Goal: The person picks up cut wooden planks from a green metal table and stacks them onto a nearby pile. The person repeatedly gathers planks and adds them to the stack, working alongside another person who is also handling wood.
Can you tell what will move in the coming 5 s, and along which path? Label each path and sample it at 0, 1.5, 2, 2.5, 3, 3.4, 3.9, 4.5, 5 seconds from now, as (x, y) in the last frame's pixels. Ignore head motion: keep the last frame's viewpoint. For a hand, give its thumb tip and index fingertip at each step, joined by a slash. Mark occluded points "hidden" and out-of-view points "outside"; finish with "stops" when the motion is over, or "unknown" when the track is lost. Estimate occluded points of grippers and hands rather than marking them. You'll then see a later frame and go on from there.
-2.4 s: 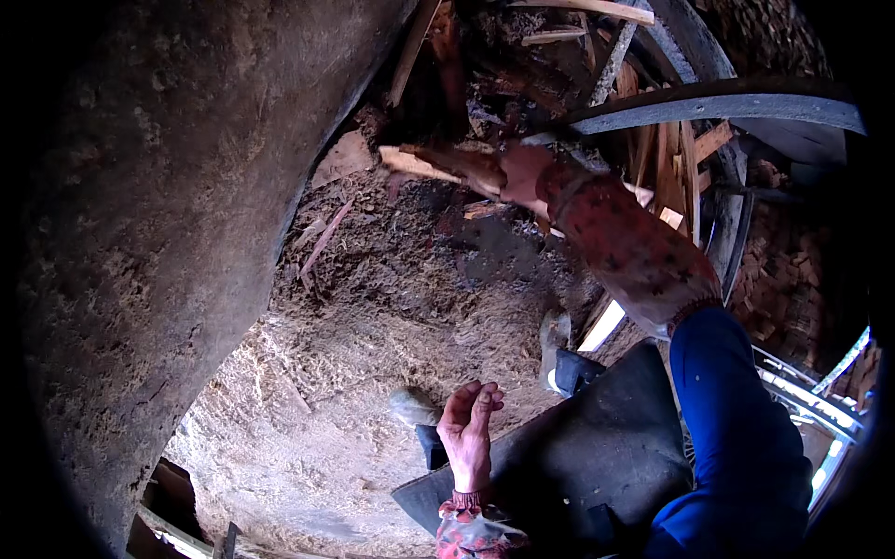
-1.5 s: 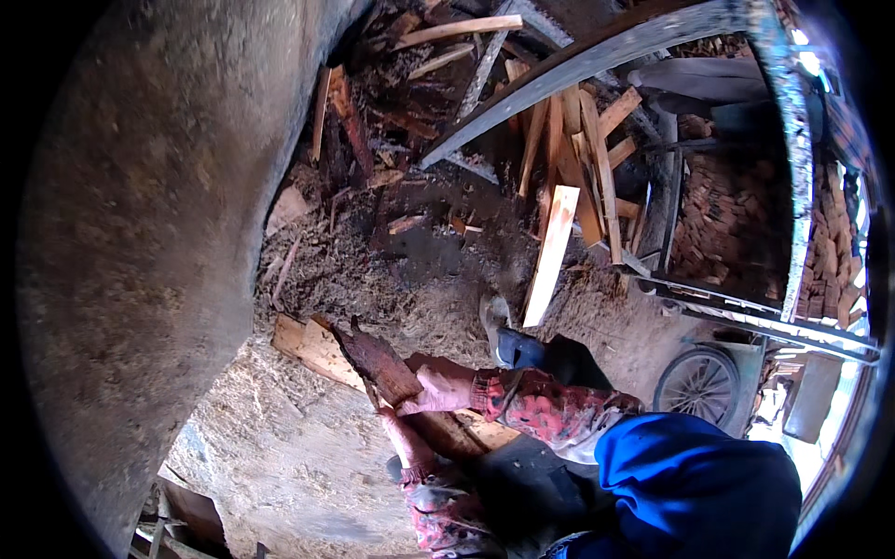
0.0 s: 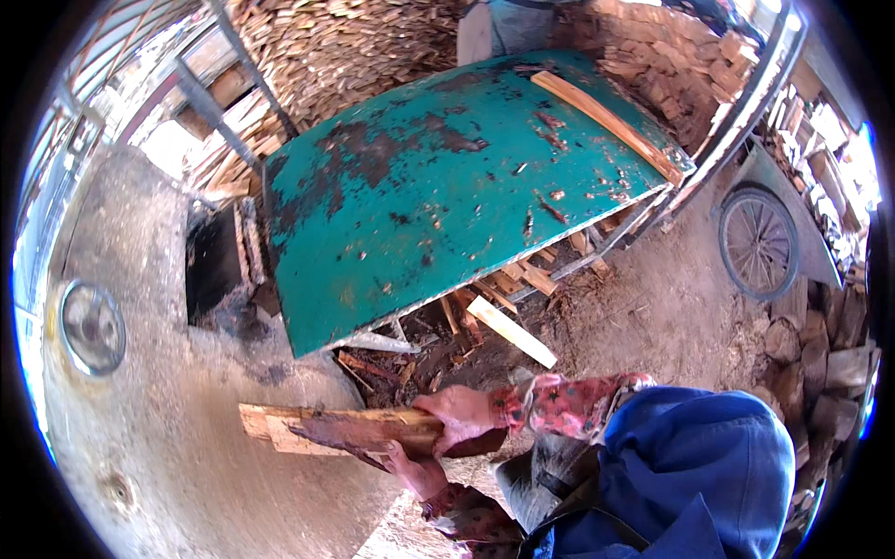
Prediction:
bundle of rough wooden planks: (366, 429) (422, 211) (428, 216) (424, 217) (422, 217) (421, 218) (423, 215) (346, 297) (323, 323)
left hand: (386, 445)/(381, 430) (389, 387)/(386, 381) (361, 379)/(365, 376) (366, 348)/(364, 353) (377, 333)/(379, 333) (382, 333)/(385, 332) (389, 341)/(391, 339) (363, 331)/(363, 323) (343, 318)/(334, 313)
right hand: (438, 452)/(419, 409) (461, 228)/(459, 199) (465, 230)/(462, 201) (460, 226)/(458, 206) (457, 225)/(455, 207) (460, 227)/(457, 207) (459, 229)/(457, 206) (410, 312)/(406, 282) (401, 324)/(380, 289)

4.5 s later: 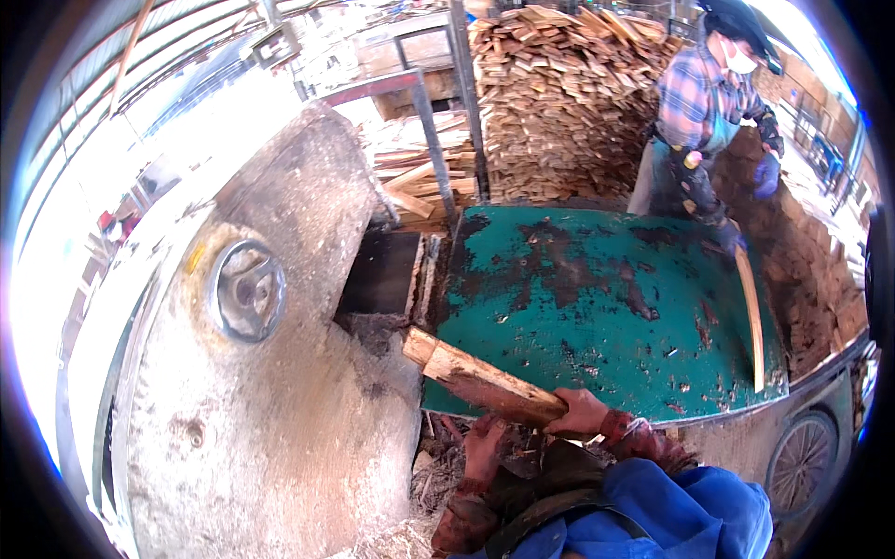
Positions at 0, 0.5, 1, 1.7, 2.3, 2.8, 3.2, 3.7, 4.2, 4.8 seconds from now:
bundle of rough wooden planks: (501, 389) (474, 400) (468, 374) (474, 376) (484, 378) (481, 378) (479, 377) (477, 376) stops
left hand: (500, 422)/(499, 412) (498, 412)/(487, 398) (481, 380)/(484, 380) (483, 387)/(483, 391) (479, 384)/(471, 382) stops
right hand: (545, 430)/(552, 402) (534, 435)/(531, 398) (522, 398)/(519, 374) stops

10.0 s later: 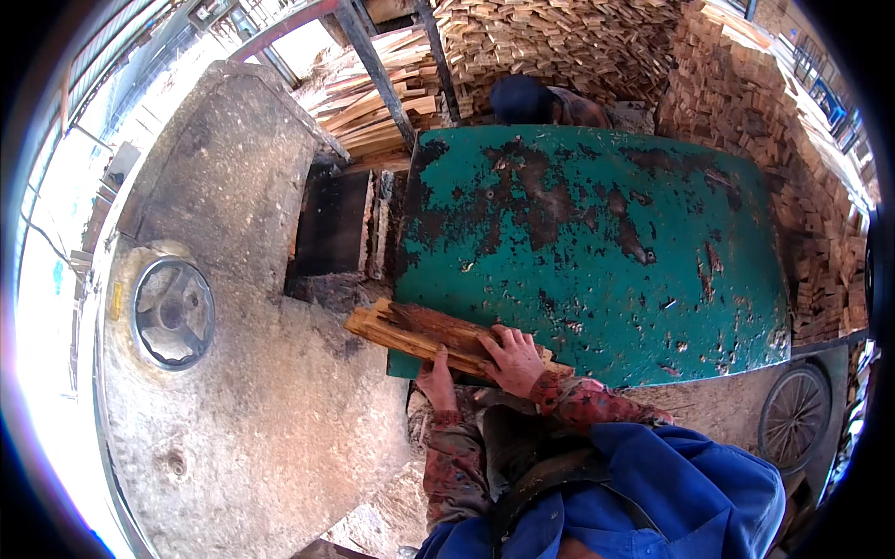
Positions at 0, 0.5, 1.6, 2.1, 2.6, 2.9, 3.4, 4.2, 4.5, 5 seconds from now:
dark bark strip: hidden hidden hidden hidden hidden hidden hidden (328, 270) (335, 264) (372, 282)
left hand: (439, 348)/(433, 346) (440, 347)/(435, 343) (453, 345)/(454, 343) (451, 344)/(440, 336) (448, 345)/(437, 339) (451, 345)/(446, 344) (457, 344)/(453, 339) (463, 341)/(465, 341) (465, 343)/(471, 344) (452, 346)/(451, 341)
right hand: (487, 365)/(485, 336) (489, 365)/(484, 336) (499, 363)/(491, 330) (496, 364)/(487, 330) (498, 363)/(486, 330) (503, 366)/(492, 334) (455, 326)/(456, 302) (308, 268)/(312, 253) (339, 264)/(344, 256) (441, 281)/(449, 279)

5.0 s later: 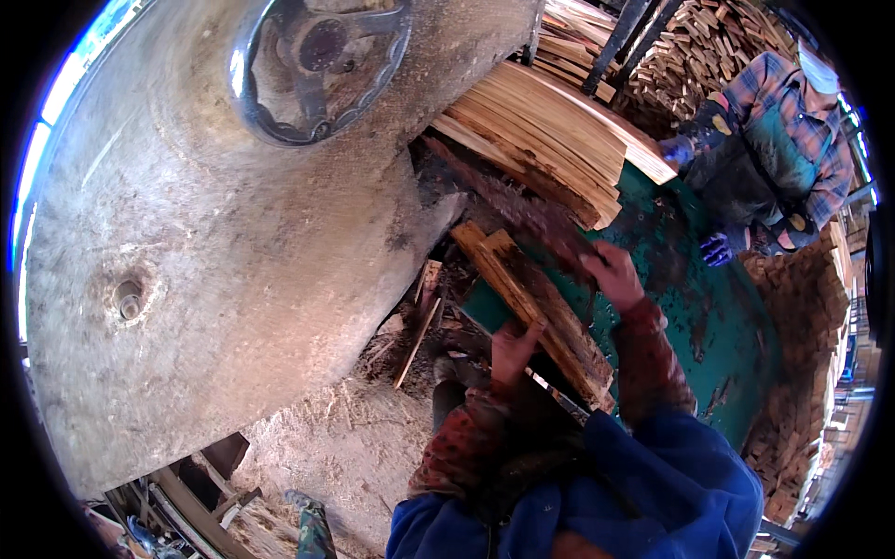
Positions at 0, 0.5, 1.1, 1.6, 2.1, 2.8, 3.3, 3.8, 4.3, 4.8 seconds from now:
dark bark strip: (510, 205) (560, 313) (555, 309) (539, 304) (538, 298) (543, 298) (540, 294) (541, 294) (536, 291) (550, 305)
wide pale wooden plank: hidden hidden hidden hidden (440, 136) (440, 136) (440, 136) (440, 136) (441, 155) (504, 213)
right hand: (583, 260)/(585, 261) (605, 374)/(604, 379) (586, 364)/(598, 333) (573, 355)/(580, 326) (530, 240)/(540, 212) (495, 177)/(495, 147) (494, 158)/(494, 149) (485, 153)/(485, 143) (467, 165)/(477, 158) (582, 271)/(583, 275)

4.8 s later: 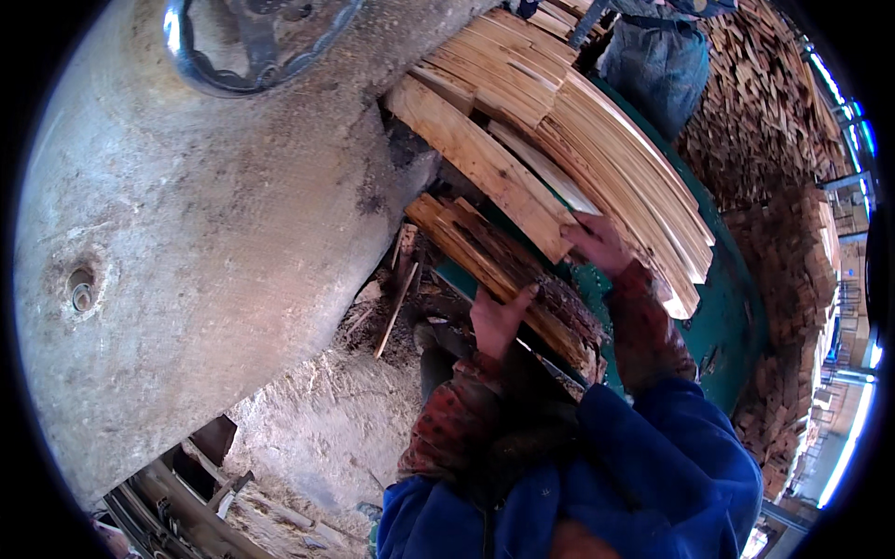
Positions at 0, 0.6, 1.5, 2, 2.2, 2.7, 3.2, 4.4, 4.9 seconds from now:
bundle of rough wooden planks: (508, 277) (518, 302) (547, 284) (542, 280) (536, 270) (482, 283) (481, 285) (466, 285) (467, 284)
wide pale wooden plank: (478, 165) (531, 281) (533, 283) (531, 285) (528, 280) (522, 278) (524, 269) (532, 277) (530, 274)
short bark-covered wood scrap: hidden hidden (603, 346) (587, 265) (511, 218) hidden hidden hidden hidden
left hand: (532, 288)/(501, 277) (501, 292)/(500, 284) (521, 294)/(504, 284) (521, 294)/(502, 282) (521, 293)/(503, 281) (519, 291)/(507, 279) (513, 287)/(502, 278) stops
right hand: (565, 231)/(565, 235) (609, 357)/(602, 357) (616, 354)/(608, 353) (610, 283)/(607, 267) (536, 232)/(529, 217) (532, 282)/(533, 253) (525, 315)/(538, 264) (515, 327)/(534, 271) (519, 325)/(536, 270)

